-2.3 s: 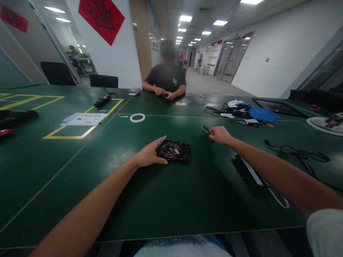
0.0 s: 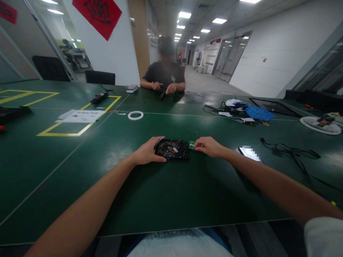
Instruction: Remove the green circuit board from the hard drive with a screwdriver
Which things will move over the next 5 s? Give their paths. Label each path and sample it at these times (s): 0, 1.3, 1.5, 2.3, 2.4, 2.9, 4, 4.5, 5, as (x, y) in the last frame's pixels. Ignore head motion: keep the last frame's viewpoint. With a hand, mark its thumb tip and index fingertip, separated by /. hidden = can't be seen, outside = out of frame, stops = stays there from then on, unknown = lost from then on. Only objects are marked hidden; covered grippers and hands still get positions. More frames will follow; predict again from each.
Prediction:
green circuit board: (193, 146) (196, 144) (193, 136) (190, 137) (189, 138) (179, 146) (175, 150) (178, 151) (180, 150)
dark-handled screwdriver: (158, 144) (159, 143) (157, 141) (157, 145) (156, 146) (157, 146) (164, 151) (167, 156) (171, 157)
left hand: (164, 160)/(164, 136) (164, 161)/(165, 137) (164, 158)/(162, 133) (165, 146)/(163, 150) (164, 146)/(162, 149) (165, 147)/(163, 149) (170, 152)/(173, 150) (175, 158)/(177, 154) (178, 160)/(174, 157)
right hand: (196, 150)/(194, 150) (197, 150)/(200, 146) (191, 138)/(192, 139) (190, 136)/(190, 137) (190, 136)/(190, 137) (185, 145)/(186, 138) (182, 148)/(185, 143) (184, 145)/(185, 145) (186, 141)/(187, 143)

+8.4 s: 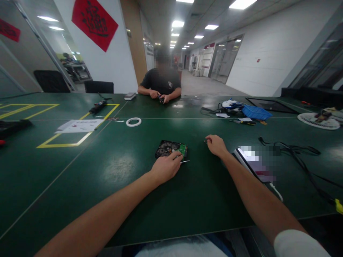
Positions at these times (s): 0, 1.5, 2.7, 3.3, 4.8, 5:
right hand: (208, 140)/(206, 139) (207, 142)/(207, 143) (210, 141)/(209, 142) (210, 138)/(212, 140) (190, 141)/(189, 141) (185, 142)/(185, 142)

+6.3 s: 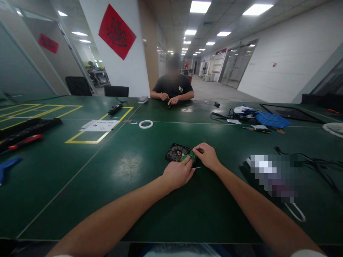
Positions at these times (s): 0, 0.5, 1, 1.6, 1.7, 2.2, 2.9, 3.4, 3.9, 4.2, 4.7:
dark-handled screwdriver: (193, 168) (193, 168) (194, 168) (191, 164) (191, 168) (193, 153) (207, 140) (204, 139) (203, 139) (203, 137) (206, 136)
left hand: (194, 169)/(193, 161) (193, 169)/(192, 161) (193, 168)/(192, 162) (188, 164)/(194, 153) (189, 164)/(196, 154) (192, 163)/(189, 145) (194, 170)/(197, 160) stops
right hand: (194, 150)/(194, 151) (196, 148)/(195, 149) (195, 149)/(195, 149) (197, 145)/(196, 146) (192, 148)/(188, 151) (199, 149)/(197, 145) (204, 141)/(207, 131) (199, 142)/(207, 130) (199, 142)/(206, 130) (200, 139)/(203, 128) (203, 139)/(207, 130)

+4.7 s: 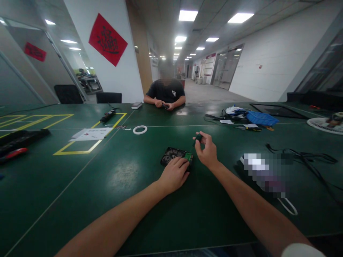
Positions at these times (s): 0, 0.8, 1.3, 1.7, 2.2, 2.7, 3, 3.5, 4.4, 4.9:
black hard drive: (176, 157) (176, 158) (177, 158) (176, 158) (176, 158) (177, 158) (178, 158) (179, 160) (183, 160) (184, 157)
dark-handled screwdriver: (198, 138) (196, 139) (197, 138) (196, 140) (196, 139) (196, 140) (197, 140) (195, 140) (199, 140) (215, 146)
left hand: (188, 172)/(192, 164) (188, 173)/(192, 164) (188, 173)/(192, 164) (188, 173)/(191, 164) (187, 173)/(191, 163) (188, 173)/(191, 164) (185, 173)/(189, 164) (181, 172)/(189, 160) (182, 172)/(190, 158) (187, 169)/(191, 155)
right hand: (195, 142)/(199, 133) (193, 142)/(200, 135) (196, 141)/(198, 135) (194, 142)/(196, 135) (193, 142)/(197, 133) (194, 143)/(196, 135) (195, 142)/(197, 134) (193, 141)/(196, 133) (194, 141)/(201, 133) (214, 146)/(215, 146)

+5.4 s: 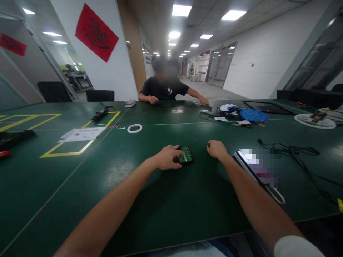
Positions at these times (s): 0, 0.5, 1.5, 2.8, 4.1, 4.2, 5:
dark-handled screwdriver: (209, 146) (193, 153) (199, 142) (193, 144) stops
right hand: (207, 146)/(209, 147) (189, 154)/(189, 154) (201, 133)/(199, 137) (197, 136)/(192, 139) stops

